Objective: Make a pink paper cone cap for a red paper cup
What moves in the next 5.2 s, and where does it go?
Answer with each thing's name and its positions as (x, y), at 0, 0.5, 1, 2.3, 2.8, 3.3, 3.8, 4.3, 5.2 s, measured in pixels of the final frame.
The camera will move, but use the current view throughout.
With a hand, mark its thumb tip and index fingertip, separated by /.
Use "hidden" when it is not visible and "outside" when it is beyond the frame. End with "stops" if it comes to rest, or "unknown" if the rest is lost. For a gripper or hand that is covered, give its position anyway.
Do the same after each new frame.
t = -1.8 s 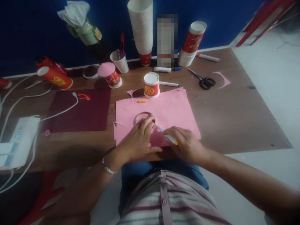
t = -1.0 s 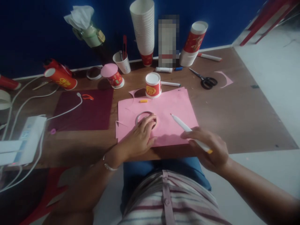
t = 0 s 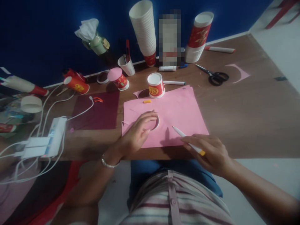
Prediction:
white marker with yellow end: (188, 141) (183, 141) (186, 136) (186, 139) (150, 158) (141, 145) (138, 144) (139, 139) (159, 144)
left hand: (147, 128)/(157, 118) (146, 131)/(149, 110) (148, 131)/(151, 111) (142, 123)/(150, 105) (148, 126)/(162, 114) (146, 126)/(159, 118) stops
right hand: (187, 144)/(180, 141) (182, 145)/(176, 142) (185, 139)/(179, 136) (185, 142)/(178, 140) (151, 162)/(143, 157) (144, 152)/(137, 146) (140, 149)/(135, 142) (140, 143)/(136, 139) (160, 148)/(154, 144)

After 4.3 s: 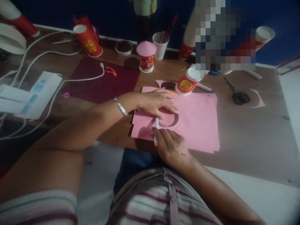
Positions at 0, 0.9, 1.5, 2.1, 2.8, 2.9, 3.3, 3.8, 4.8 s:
white marker with yellow end: (156, 131) (181, 142) (229, 143) (222, 92) (210, 97) (208, 97) (204, 98) (201, 102) (212, 88)
yellow marker cap: (172, 94) (172, 94) (172, 94) (172, 94) (169, 92) (172, 91) (178, 95) (181, 99) (198, 83)
left hand: (162, 119)/(178, 115) (162, 117)/(177, 114) (163, 119)/(177, 114) (165, 100)/(173, 94) (167, 92)/(167, 92) (170, 93)/(169, 92) (176, 97)/(176, 96) (179, 100)/(178, 100) (169, 117)/(172, 110)
right hand: (157, 135)/(152, 130) (180, 146)/(174, 140) (217, 150)/(219, 142) (221, 96)/(218, 96) (209, 98)/(203, 99) (206, 98)/(202, 99) (203, 100)/(199, 100) (198, 103)/(192, 103) (211, 91)/(206, 88)

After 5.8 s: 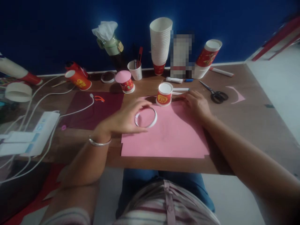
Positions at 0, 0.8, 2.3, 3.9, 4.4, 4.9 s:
thin roll of tape: (146, 117) (140, 100) (151, 88) (144, 89) stops
left hand: (148, 129)/(153, 107) (144, 107)/(139, 89) (144, 91)/(150, 84) (138, 112)/(140, 110) (140, 117)/(138, 110) (142, 117)/(138, 112)
right hand: (182, 101)/(177, 98) (183, 99)/(181, 93) (219, 97)/(215, 96) (217, 105)/(216, 103) (213, 98)/(216, 99) (219, 99)/(221, 97)

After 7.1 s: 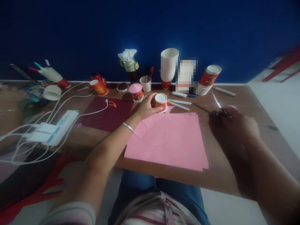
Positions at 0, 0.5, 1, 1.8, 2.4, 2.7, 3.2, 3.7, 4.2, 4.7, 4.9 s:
short red paper cup with gold emblem: (160, 103) (159, 103) (161, 104) (161, 104) (161, 104) (161, 104) (162, 103) (155, 104) (134, 109) stops
pink paper sheet with curved cutouts: (168, 137) (168, 137) (168, 137) (167, 136) (179, 139) (178, 138) (180, 137) stops
left hand: (163, 108)/(160, 95) (162, 109)/(159, 98) (145, 125)/(145, 116) (151, 122)/(148, 119) (159, 144)/(155, 138) (158, 134)/(156, 133) (165, 109)/(159, 93) (159, 102)/(155, 98) (137, 115)/(128, 102) (158, 151)/(154, 133) (160, 140)/(156, 131)

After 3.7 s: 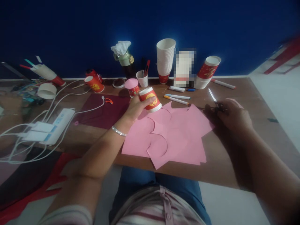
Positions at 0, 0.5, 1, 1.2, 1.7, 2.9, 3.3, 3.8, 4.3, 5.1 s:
black-handled scissors: (217, 103) (217, 103) (216, 104) (215, 104) (214, 104) (195, 124) (195, 119) (169, 127) (173, 124) (172, 123)
short red paper cup with gold emblem: (150, 99) (131, 105) stops
pink paper sheet with curved cutouts: (178, 132) (178, 132) (178, 132) (178, 133) (178, 129) (163, 119) (156, 113) (142, 94) (153, 101) (155, 103)
left hand: (155, 97)/(151, 93) (134, 111)/(123, 98) (156, 147)/(151, 129) (158, 136)/(153, 127) (156, 126)/(156, 119) (144, 115)/(142, 113) (157, 128)/(155, 133) (144, 116)/(149, 105) (149, 124)/(161, 116) (149, 126)/(160, 116)
right hand: (218, 111)/(216, 103) (217, 111)/(216, 104) (217, 111)/(215, 104) (216, 112)/(214, 105) (216, 112)/(213, 105) (180, 126)/(188, 125) (173, 124)/(181, 122) (163, 134)/(161, 127) (168, 133)/(168, 138) (168, 133)/(170, 137)

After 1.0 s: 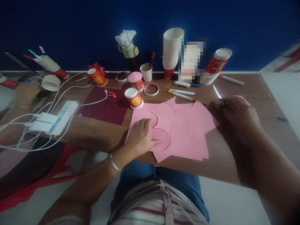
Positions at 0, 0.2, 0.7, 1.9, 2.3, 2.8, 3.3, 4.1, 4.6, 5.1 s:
black-handled scissors: (222, 100) (221, 100) (219, 100) (201, 119) (201, 113) (173, 121) (177, 118) stops
pink paper sheet with curved cutouts: (181, 128) (181, 128) (182, 124) (167, 112) (161, 106) (147, 86) (157, 95) (159, 97) hidden hidden
left hand: (158, 141)/(153, 123) (160, 131)/(156, 122) (160, 120)/(159, 113) (149, 107)/(145, 106) (161, 122)/(158, 127) (147, 109)/(153, 98) (152, 118)/(165, 110) (152, 121)/(164, 110) unknown
right hand: (222, 108)/(220, 101) (222, 108)/(220, 101) (221, 108)/(219, 101) (185, 121)/(192, 120) (178, 118)/(186, 116) (167, 128)/(164, 121) (173, 127)/(171, 132) (173, 127)/(173, 131) (173, 127)/(172, 130) (172, 127)/(170, 127)

